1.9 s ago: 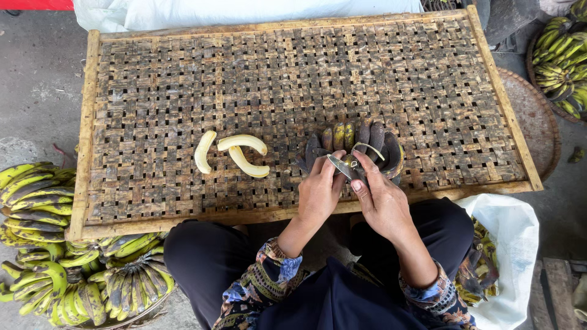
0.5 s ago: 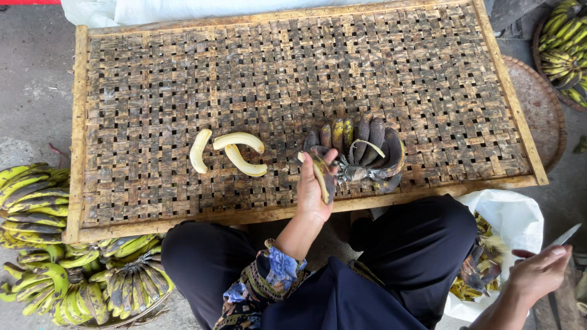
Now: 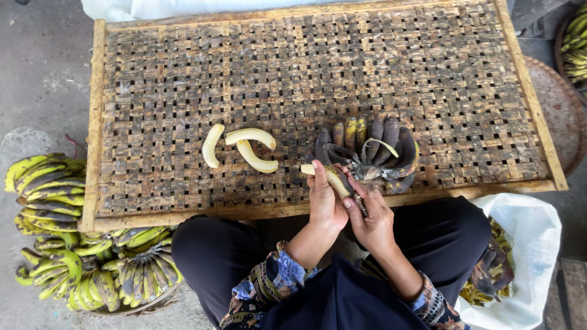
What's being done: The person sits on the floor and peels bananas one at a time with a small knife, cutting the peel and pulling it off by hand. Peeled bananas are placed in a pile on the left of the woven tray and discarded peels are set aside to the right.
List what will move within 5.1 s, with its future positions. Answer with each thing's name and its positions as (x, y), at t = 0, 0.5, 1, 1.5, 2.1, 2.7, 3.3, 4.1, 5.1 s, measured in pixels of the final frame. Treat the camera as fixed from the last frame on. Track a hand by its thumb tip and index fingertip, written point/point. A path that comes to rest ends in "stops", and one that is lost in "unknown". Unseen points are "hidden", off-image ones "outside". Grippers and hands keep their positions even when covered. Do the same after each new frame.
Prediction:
small knife: (358, 202) (424, 177) hidden hidden (420, 185) (372, 200) (328, 214) (328, 214) (318, 174)
banana: (336, 182) (363, 185) (346, 177) (346, 177) (351, 190) (328, 169) (311, 176) (308, 177) (333, 186)
left hand: (312, 164)/(326, 168) (363, 169)/(368, 156) (346, 158)/(365, 152) (334, 156)/(351, 162) (347, 166)/(356, 161) (307, 149)/(324, 133) (286, 157)/(287, 145) (276, 162)/(282, 148) (313, 157)/(324, 155)
right hand: (344, 200)/(352, 180) (412, 168)/(409, 164) (584, 234)/(577, 225) (452, 214)/(459, 203) (390, 186)/(388, 185) (530, 250)/(546, 245) (335, 224)/(331, 195) (335, 220)/(331, 198) (338, 185)/(337, 163)

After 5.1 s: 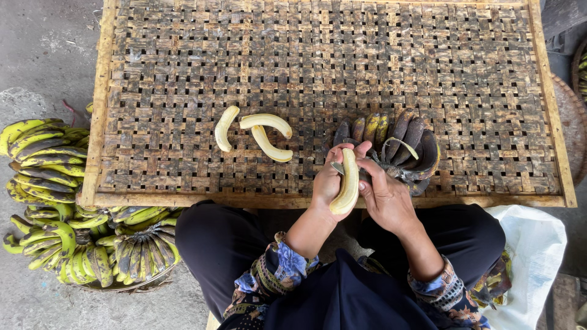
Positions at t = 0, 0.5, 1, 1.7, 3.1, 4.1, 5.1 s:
small knife: (340, 169) (332, 133) (412, 115) (411, 152) (409, 185) (450, 195) (393, 192)
banana: (349, 182) (324, 166) (280, 140) stops
banana: hidden hidden hidden (397, 156) (382, 185) (360, 156) (374, 188)
left hand: (335, 151)/(347, 150) (308, 143)/(328, 140) (386, 193)/(381, 152) (385, 181)/(388, 160) (389, 175)/(384, 150) (350, 155)/(343, 136) (359, 164)/(367, 154)
right hand: (359, 182)/(362, 160) (354, 149)/(339, 126) (391, 110)/(408, 97) (395, 163)/(414, 164) (413, 196)/(421, 164) (477, 184)/(450, 184) (393, 206)/(408, 188)

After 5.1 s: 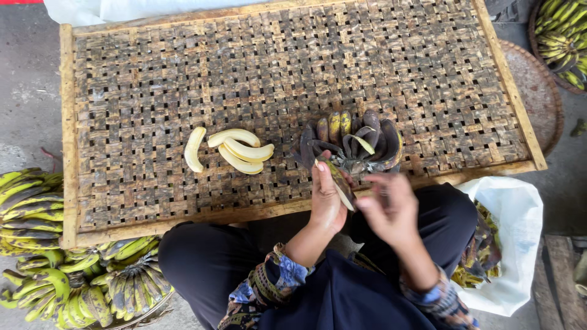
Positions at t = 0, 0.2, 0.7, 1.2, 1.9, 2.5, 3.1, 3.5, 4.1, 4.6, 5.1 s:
small knife: (354, 186) (344, 187) (401, 168) (368, 184) (320, 208) (313, 216) (299, 186) (291, 168) (321, 120) (366, 112) (389, 178)
banana: (339, 184) (325, 171) (345, 181) (313, 174) (291, 175) (287, 180) (301, 180) (304, 184) (231, 184) (213, 184) (213, 184)
left hand: (319, 163)/(329, 152) (316, 169)/(323, 153) (355, 183)/(336, 144) (300, 147)/(318, 137) (262, 163)/(267, 147) (255, 171)/(259, 156) (272, 161)/(281, 150) (286, 157)/(294, 154) (200, 154)/(215, 144) (357, 184)/(346, 154) (353, 176)/(355, 161)
right hand: (359, 199)/(370, 180) (331, 186)/(340, 171) (376, 169)/(375, 169) (565, 210)/(553, 214) (325, 217)/(320, 191) (318, 223)/(317, 194) (312, 198)/(311, 175) (309, 178)/(305, 157) (318, 125)/(325, 97) (357, 118)/(373, 109) (367, 180)/(383, 178)

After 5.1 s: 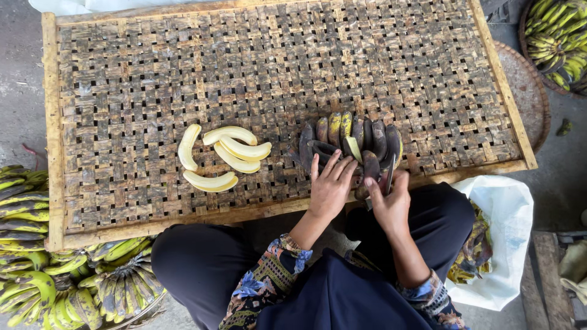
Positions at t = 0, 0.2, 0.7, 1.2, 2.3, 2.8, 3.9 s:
small knife: (389, 178) (374, 151) (376, 129) (516, 160) (344, 157) (414, 183) (343, 184)
banana: (371, 168) (370, 165) (371, 142) (447, 139) (341, 171) (282, 145) (327, 162)
left hand: (352, 175)/(354, 160) (356, 177)/(355, 162) (356, 173)/(354, 159) (372, 178)/(362, 155) (337, 178)/(339, 156) (261, 154)/(259, 135) (324, 163)/(323, 147)
right hand: (367, 180)/(382, 177) (359, 161)/(376, 156) (367, 139)/(378, 137) (457, 150)/(474, 148) (351, 168)/(348, 159) (443, 170)/(412, 177) (332, 180)/(342, 163)

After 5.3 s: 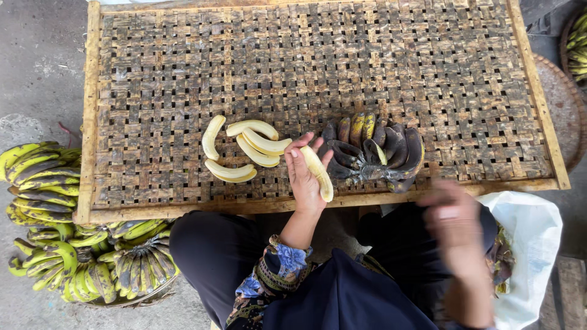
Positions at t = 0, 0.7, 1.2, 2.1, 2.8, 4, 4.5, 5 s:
small knife: hidden (322, 207) (339, 185) (369, 145) (416, 130) hidden (370, 189) (347, 172)
banana: (318, 172) (306, 176) (330, 185) (279, 170) (235, 163) stops
banana: hidden hidden hidden hidden (398, 149) (451, 149) (345, 178) (349, 173)
left hand: (294, 153)/(302, 146) (275, 159)/(285, 150) (305, 157)/(317, 155) (262, 138)/(272, 137) (384, 180)/(388, 165) (385, 184)/(384, 162) (349, 162)/(336, 138) (348, 173)/(342, 151)
right hand: (444, 209)/(443, 186) (331, 215)/(328, 189) (337, 192)/(337, 169) (357, 139)/(349, 119) (392, 133)/(406, 115) (461, 140)/(475, 136) (355, 204)/(372, 171) (354, 184)/(360, 154)

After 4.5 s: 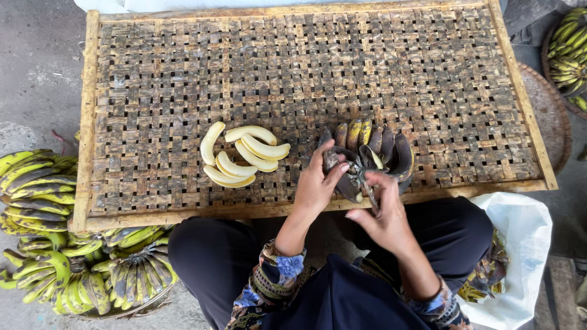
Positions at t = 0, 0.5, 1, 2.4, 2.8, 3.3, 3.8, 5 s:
small knife: (369, 191) (346, 174) (346, 165) (556, 243) (368, 193) (385, 184) (403, 175) hidden
banana: (344, 181) (348, 175) (351, 172) (332, 170) (350, 178) (349, 186) (358, 184) (326, 177)
left hand: (348, 165)/(334, 142) (347, 176)/(341, 154) (348, 178)/(348, 156) (315, 154)/(326, 140) (338, 171)/(350, 155) (333, 171)/(352, 165) (366, 184)/(345, 148) (309, 155)/(319, 148)
right hand: (355, 205)/(370, 173) (353, 185)/(358, 156) (354, 178)/(361, 160) (575, 235)/(568, 236) (358, 191)/(370, 171) (365, 179)/(364, 178) (378, 176)/(375, 176) (560, 226)/(552, 219)

